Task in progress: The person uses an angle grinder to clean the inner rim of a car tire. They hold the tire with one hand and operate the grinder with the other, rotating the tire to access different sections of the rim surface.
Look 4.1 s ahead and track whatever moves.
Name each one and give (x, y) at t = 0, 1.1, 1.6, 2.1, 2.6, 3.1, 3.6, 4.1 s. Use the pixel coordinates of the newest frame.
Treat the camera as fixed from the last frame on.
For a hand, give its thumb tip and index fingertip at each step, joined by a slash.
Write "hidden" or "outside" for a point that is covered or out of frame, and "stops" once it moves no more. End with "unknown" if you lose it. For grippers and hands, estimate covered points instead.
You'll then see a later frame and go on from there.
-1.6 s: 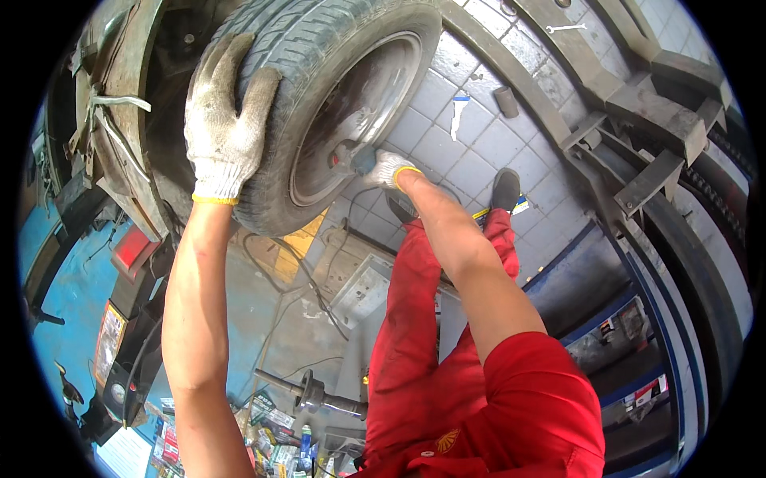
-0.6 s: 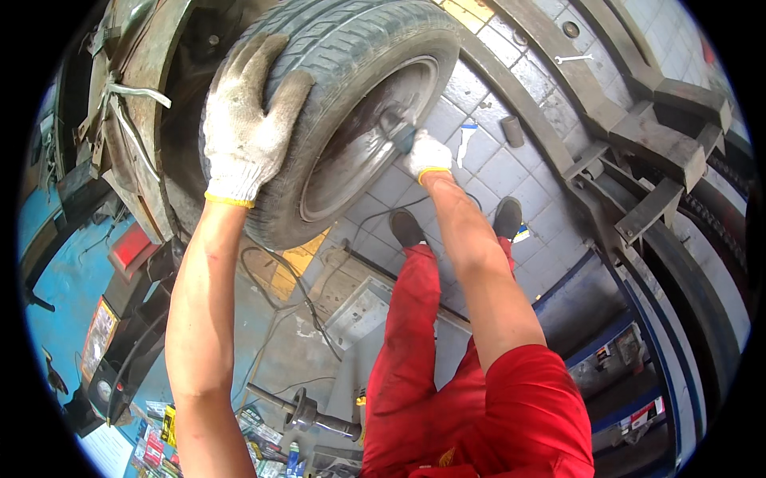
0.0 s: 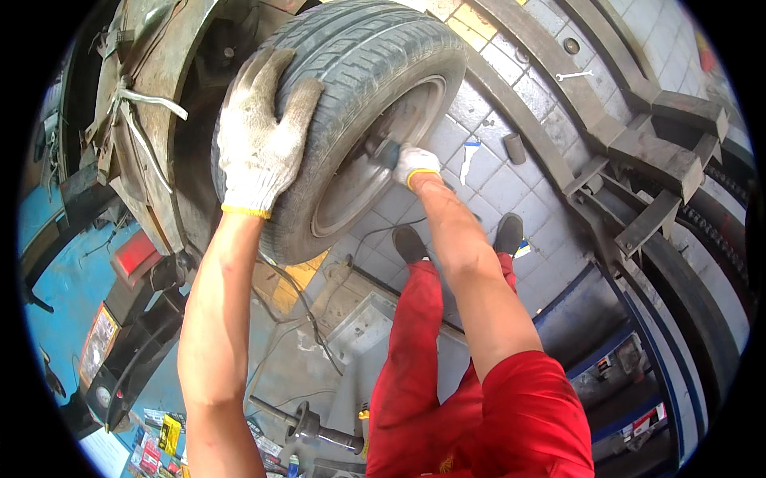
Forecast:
car tire with silver rim: (347, 129) (359, 129) (363, 127) stops
blue-gray corded angle grinder: (395, 157) (389, 129) (373, 150) (377, 144) (388, 155) (391, 163) (382, 160) (367, 158)
right hand: (402, 162)/(408, 149) (389, 124)/(394, 120) (379, 147)/(385, 137) (381, 150)/(389, 140) (388, 167)/(396, 155) (390, 175)/(398, 164) (382, 168)/(391, 159) (368, 165)/(374, 156)

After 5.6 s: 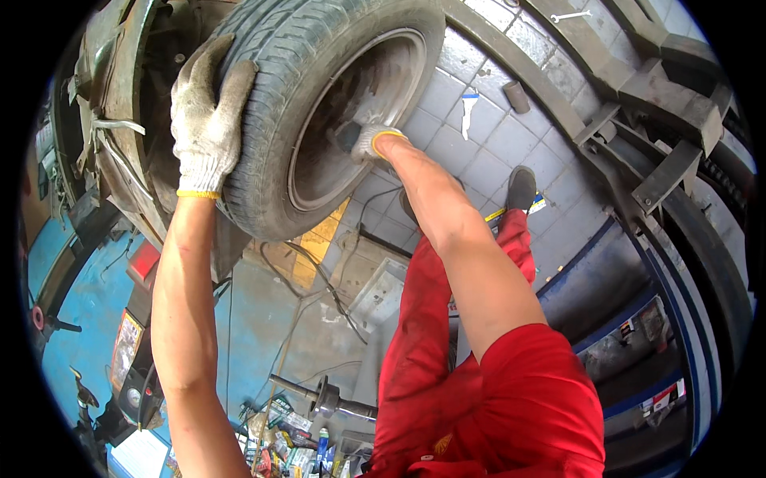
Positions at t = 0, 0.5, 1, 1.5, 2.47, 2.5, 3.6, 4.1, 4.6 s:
car tire with silver rim: (323, 105) (327, 101) (324, 104) (321, 106) (318, 110) (318, 110) (322, 89) (347, 68) (362, 61)
blue-gray corded angle grinder: (357, 139) (360, 130) (359, 136) (354, 135) (351, 148) (350, 152) (438, 91) (461, 71) (445, 66)
left hand: (250, 65)/(228, 37) (251, 64)/(230, 34) (251, 62)/(230, 34) (248, 65)/(227, 37) (240, 73)/(219, 46) (242, 70)/(221, 43) outside outside outside
right hand: (360, 157)/(364, 142) (356, 146)/(365, 131) (359, 153)/(366, 138) (354, 159)/(360, 141) (346, 166)/(351, 148) (347, 167)/(352, 149) (441, 103)/(450, 87) (457, 84)/(469, 67) (450, 63)/(453, 61)

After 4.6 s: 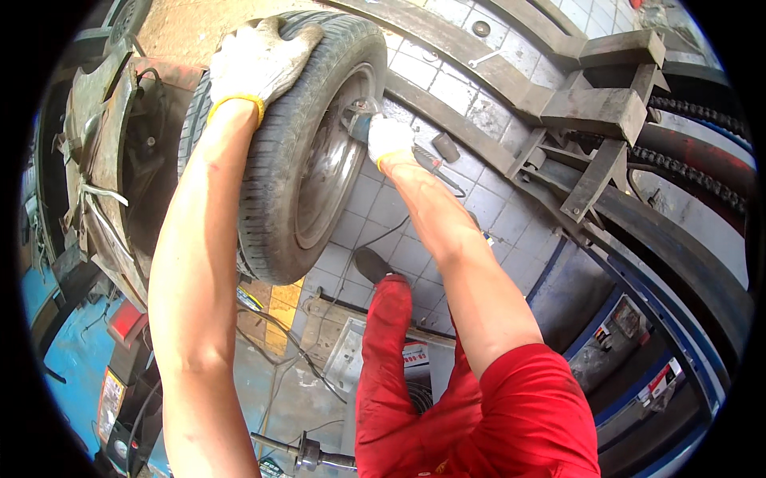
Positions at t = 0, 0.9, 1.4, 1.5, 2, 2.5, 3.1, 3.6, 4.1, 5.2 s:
car tire with silver rim: (290, 143) (280, 157) (285, 155) (281, 157) (280, 160) (274, 165) (277, 169) (271, 164) (276, 160) (268, 158)
blue-gray corded angle grinder: (373, 131) (368, 136) (367, 122) (364, 119) (371, 144) (359, 156) (335, 140) (328, 141) (327, 145) (341, 151)
left hand: (316, 32)/(272, 19) (313, 38)/(265, 33) (320, 43)/(269, 23) (321, 41)/(271, 23) (306, 52)/(260, 41) (291, 60)/(243, 52) (261, 74)/(227, 54) (270, 67)/(238, 46) stops
right hand: (377, 129)/(381, 126) (373, 135)/(377, 130) (367, 118)/(373, 111) (367, 112)/(373, 103) (374, 141)/(377, 137) (367, 153)/(369, 144) (339, 135)/(342, 131) (330, 133)/(334, 129) (331, 139)/(334, 135) (348, 148)/(350, 142)

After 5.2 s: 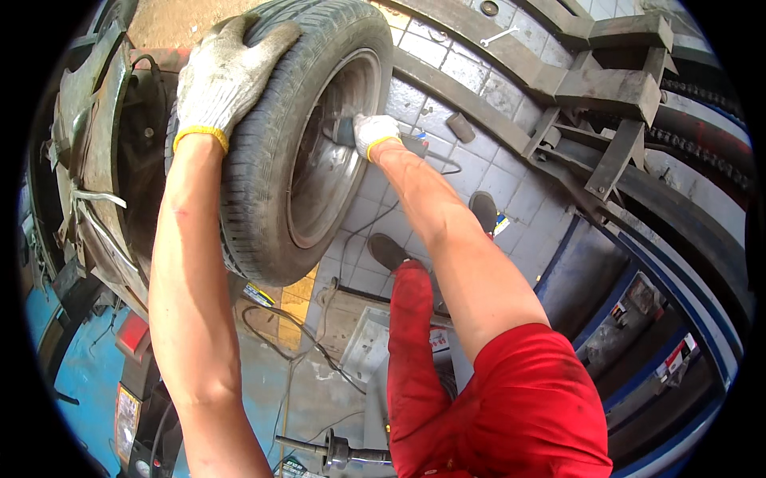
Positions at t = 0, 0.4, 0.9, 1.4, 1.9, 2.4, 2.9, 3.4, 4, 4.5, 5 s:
car tire with silver rim: (290, 139) (293, 135) (298, 133) (299, 133) (299, 128) (304, 125) (302, 126) (296, 126) (295, 121) (298, 121) (304, 128)
blue-gray corded angle grinder: (356, 133) (361, 131) (376, 138) (373, 133) (364, 118) (343, 105) (351, 108) (400, 106) (388, 99) (387, 112) (386, 152)
left hand: (290, 30)/(246, 13) (297, 26)/(249, 10) (299, 26)/(253, 10) (301, 24)/(255, 11) (301, 19)/(254, 9) (298, 14)/(254, 4) (296, 14)/(253, 6) (290, 9)/(247, 4) (298, 4)/outside outside (303, 15)/(258, 3)
right hand: (363, 130)/(365, 123) (368, 132)/(370, 124) (383, 142)/(386, 130) (381, 137)/(382, 122) (373, 116)/(374, 108) (346, 98)/(348, 96) (360, 104)/(363, 99) (400, 119)/(407, 95) (392, 111)/(397, 92) (393, 122)/(396, 109) (387, 162)/(395, 148)

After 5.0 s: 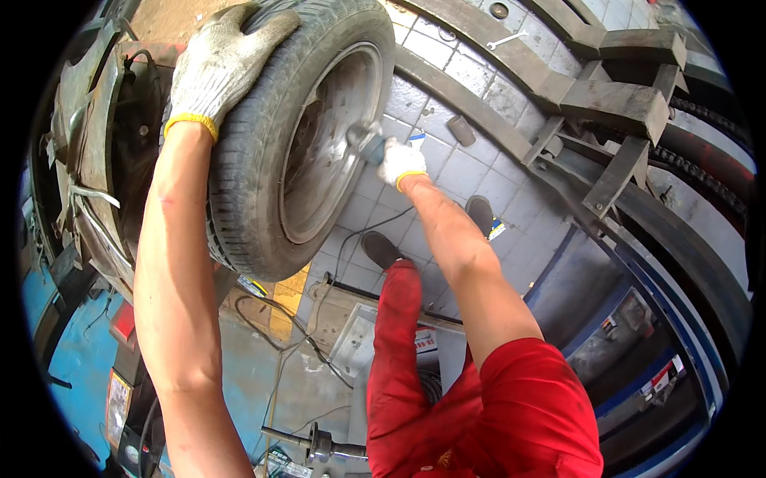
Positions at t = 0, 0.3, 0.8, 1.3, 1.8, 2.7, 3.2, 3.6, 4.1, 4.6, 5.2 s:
car tire with silver rim: (292, 134) (289, 146) (284, 163) (284, 161) (277, 165) (277, 222) (284, 227) (344, 182) (367, 180) (352, 211) (251, 240)
blue-gray corded angle grinder: (381, 153) (376, 170) (373, 180) (375, 183) (450, 220) (502, 246) (424, 217) (440, 217) (486, 219) (454, 215) (398, 209)
left hand: (291, 19)/(249, 5) (276, 40)/(236, 22) (246, 77)/(210, 54) (250, 73)/(213, 49) (256, 86)/(218, 57) (354, 155)/(305, 110) (247, 225)/(243, 207) (279, 234)/(285, 227) (310, 215)/(327, 203) (286, 235)/(305, 227) (234, 299)/(205, 260)
right hand: (382, 163)/(390, 149) (373, 182)/(383, 163) (376, 188)/(383, 170) (369, 195)/(387, 175) (433, 230)/(446, 217) (509, 240)/(490, 216) (405, 204)/(411, 153) (416, 216)/(433, 157) (476, 221)/(481, 173) (452, 215)/(440, 181) (395, 199)/(379, 196)

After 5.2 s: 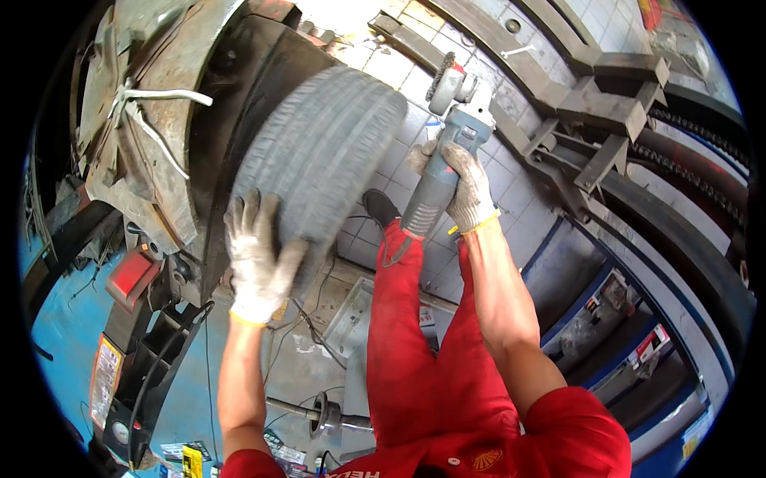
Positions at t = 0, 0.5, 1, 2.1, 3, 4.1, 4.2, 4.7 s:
car tire with silver rim: (317, 173) (334, 143) (360, 117) (373, 119) (373, 119) (339, 116) (336, 116) (329, 123)
blue-gray corded angle grinder: (448, 158) (468, 213) (480, 230) (471, 201) (420, 184) (379, 146) (381, 144) (369, 162)
left hand: (287, 231)/(263, 190) (324, 102)/(291, 64) (350, 47)/(329, 23) (490, 250)/(455, 249) (338, 90)/(321, 51) unknown
right hand: (449, 148)/(431, 149) (459, 215)/(457, 208) (470, 232)/(471, 223) (467, 196)/(461, 202) (410, 193)/(419, 178) (379, 156)/(388, 147) (377, 159)/(384, 148) (363, 179)/(365, 171)

